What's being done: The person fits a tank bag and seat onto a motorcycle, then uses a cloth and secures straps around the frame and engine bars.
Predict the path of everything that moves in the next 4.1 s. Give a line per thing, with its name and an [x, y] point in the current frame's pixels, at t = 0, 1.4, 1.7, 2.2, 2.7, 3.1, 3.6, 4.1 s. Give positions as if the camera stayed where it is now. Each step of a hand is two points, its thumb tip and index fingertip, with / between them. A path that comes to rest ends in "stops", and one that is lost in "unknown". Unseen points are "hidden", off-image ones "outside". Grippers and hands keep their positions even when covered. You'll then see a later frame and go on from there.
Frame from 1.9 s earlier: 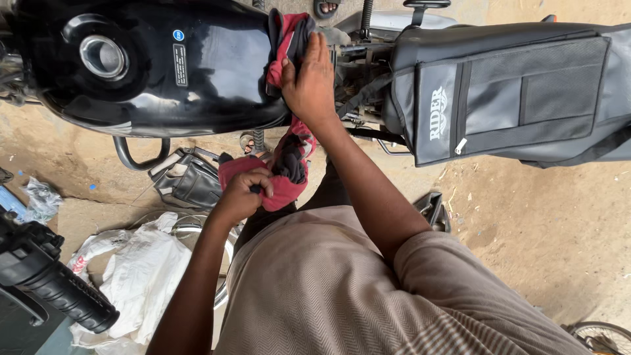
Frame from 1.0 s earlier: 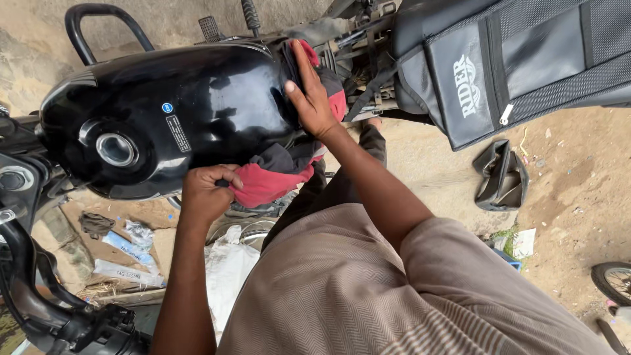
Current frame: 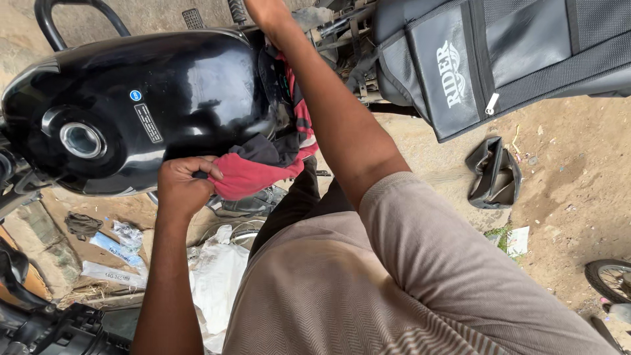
red and black cloth: [274, 156] [271, 220] [242, 225] [228, 227] [217, 161] [279, 170] [451, 172] outside
black RIDER tank bag with straps: [523, 44] [523, 44] [523, 44] [523, 44] [523, 44] [523, 44] [523, 44] [587, 43]
left hand: [209, 186]/[220, 172] [221, 280]/[233, 279] [224, 289]/[237, 283] [213, 300]/[222, 293] [229, 276]/[241, 267] [268, 236]/[278, 227] [453, 198]/[472, 161] [510, 83]/[502, 68]
right hand: outside [265, 116]/[268, 81] [162, 193]/[141, 170] [166, 199]/[128, 171] outside/[9, 75] [294, 121]/[294, 105] [542, 204]/[508, 170] outside

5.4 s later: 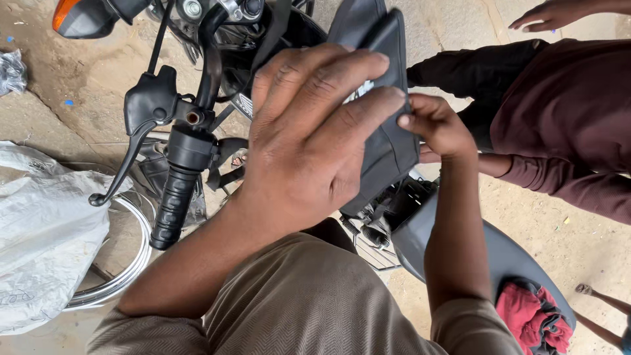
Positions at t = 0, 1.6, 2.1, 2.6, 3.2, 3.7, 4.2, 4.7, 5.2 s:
black RIDER tank bag with straps: [380, 118] [326, 104] [324, 102] [321, 103] [313, 103] [311, 101] [325, 108] [320, 117] [313, 113]
left hand: [357, 123]/[377, 100] [257, 69]/[223, 35] [262, 78]/[221, 37] [264, 75]/[227, 36] [202, 72]/[196, 72] [199, 76]/[192, 72] [321, 64]/[294, 31] [314, 84]/[283, 30] [256, 79]/[233, 85]
right hand: [396, 126]/[386, 115] [299, 17]/[294, 10] unknown

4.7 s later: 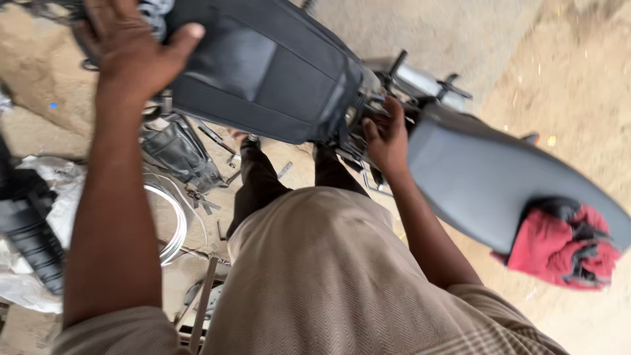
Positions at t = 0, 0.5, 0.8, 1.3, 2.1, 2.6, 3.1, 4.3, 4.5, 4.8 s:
black RIDER tank bag with straps: [251, 69] [243, 71] [244, 63] [242, 73] [236, 71] [236, 65] [234, 67] [237, 65] [241, 70] [239, 71]
left hand: [196, 43]/outside [140, 53]/[123, 67] [147, 48]/[134, 55] [149, 50]/[109, 70] outside outside outside outside [217, 11]/outside [215, 8]/outside
right hand: [363, 128]/[387, 103] [345, 126]/[358, 120] [341, 160]/[351, 152] [338, 141]/[373, 88] [313, 156]/[347, 82] [311, 154]/[337, 84] [312, 155]/[338, 81] [316, 146]/[341, 82] [315, 148]/[338, 86] [314, 151]/[329, 87]

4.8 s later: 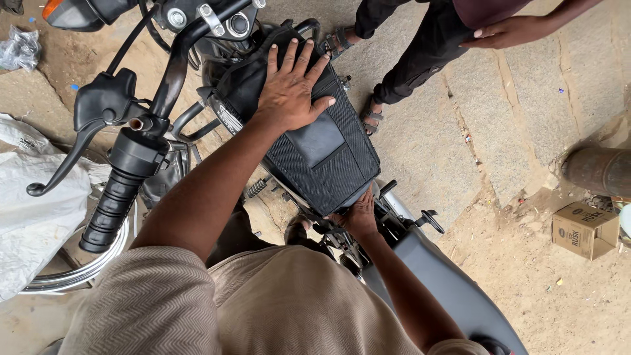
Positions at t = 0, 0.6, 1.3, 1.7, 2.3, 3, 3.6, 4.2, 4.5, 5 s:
black RIDER tank bag with straps: [311, 138] [310, 134] [306, 134] [301, 124] [286, 133] [303, 135] [302, 138] [273, 117] [279, 130] [232, 108]
left hand: [335, 99]/[325, 54] [303, 89]/[301, 46] [243, 84]/[249, 56] [256, 62]/[240, 56] [232, 67]/[225, 74] [174, 209]/[170, 204] [135, 345]/[135, 339] [205, 124]/[207, 105] [173, 92]/[176, 96] [135, 84]/[144, 64]
right hand: [325, 219]/[358, 177] [324, 221]/[363, 175] [325, 220]/[361, 178] [295, 189]/[304, 179] [245, 86]/[268, 50] [252, 87]/[272, 55] [243, 96]/[276, 54] [238, 123]/[264, 88] [257, 125]/[286, 103] [239, 113]/[266, 105]

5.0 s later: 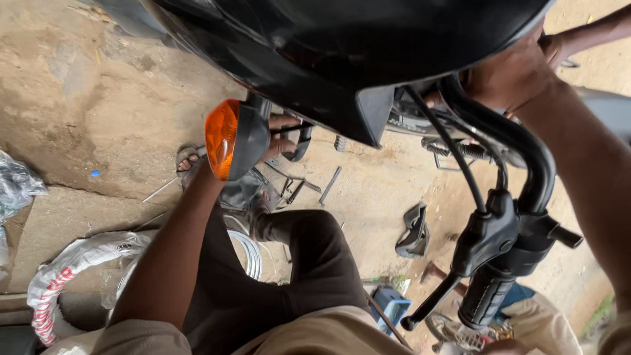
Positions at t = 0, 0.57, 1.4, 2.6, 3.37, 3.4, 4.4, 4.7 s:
black RIDER tank bag with straps: [454, 106] [435, 127] [394, 58] [463, 99] [454, 123] [456, 122] [368, 99] [353, 102]
left hand: [295, 149]/[293, 121] [283, 105]/[284, 101] [306, 96]/[308, 106] [306, 114]/[309, 103] [414, 122]/[432, 87] [414, 124]/[432, 86] [325, 111]/[313, 110] [305, 110]/[307, 108]
right hand: [434, 101]/[448, 69] [442, 208]/[449, 202] [312, 103]/[308, 96] [337, 117]/[328, 124] [330, 116]/[321, 122] [330, 117]/[322, 123] [342, 118]/[333, 125] [344, 126]/[337, 128]

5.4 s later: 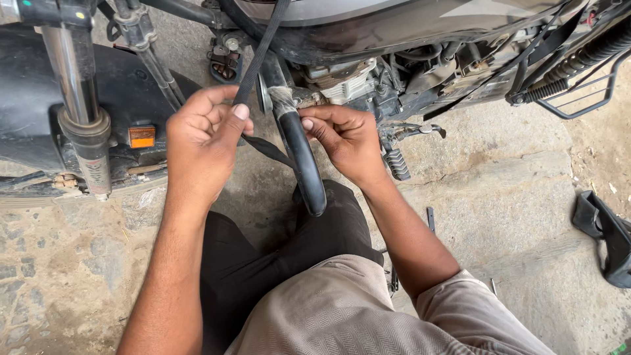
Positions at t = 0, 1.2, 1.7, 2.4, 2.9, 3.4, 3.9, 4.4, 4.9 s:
black RIDER tank bag with straps: [256, 59] [258, 64] [267, 47] [262, 47] [243, 44] [273, 41] [252, 53] [243, 63] [283, 40]
scrap of clear plastic wrap: [283, 101] [276, 98] [287, 96] [287, 99] [273, 97] [285, 96] [265, 105] [363, 131] hidden
left hand: [245, 109]/[244, 89] [279, 111]/[274, 86] [295, 98]/[290, 85] [295, 101]/[282, 95] [281, 89]/[284, 80] [262, 117]/[259, 90] [245, 127]/[229, 119] [250, 118]/[246, 109] [278, 142]/[278, 139]
right hand: [306, 121]/[300, 111] [294, 90]/[293, 91] [298, 108]/[290, 92] [297, 105]/[290, 85] [281, 94]/[280, 96] [303, 115]/[297, 111] [276, 117]/[252, 100] [365, 133]/[356, 128] [278, 130]/[271, 117]

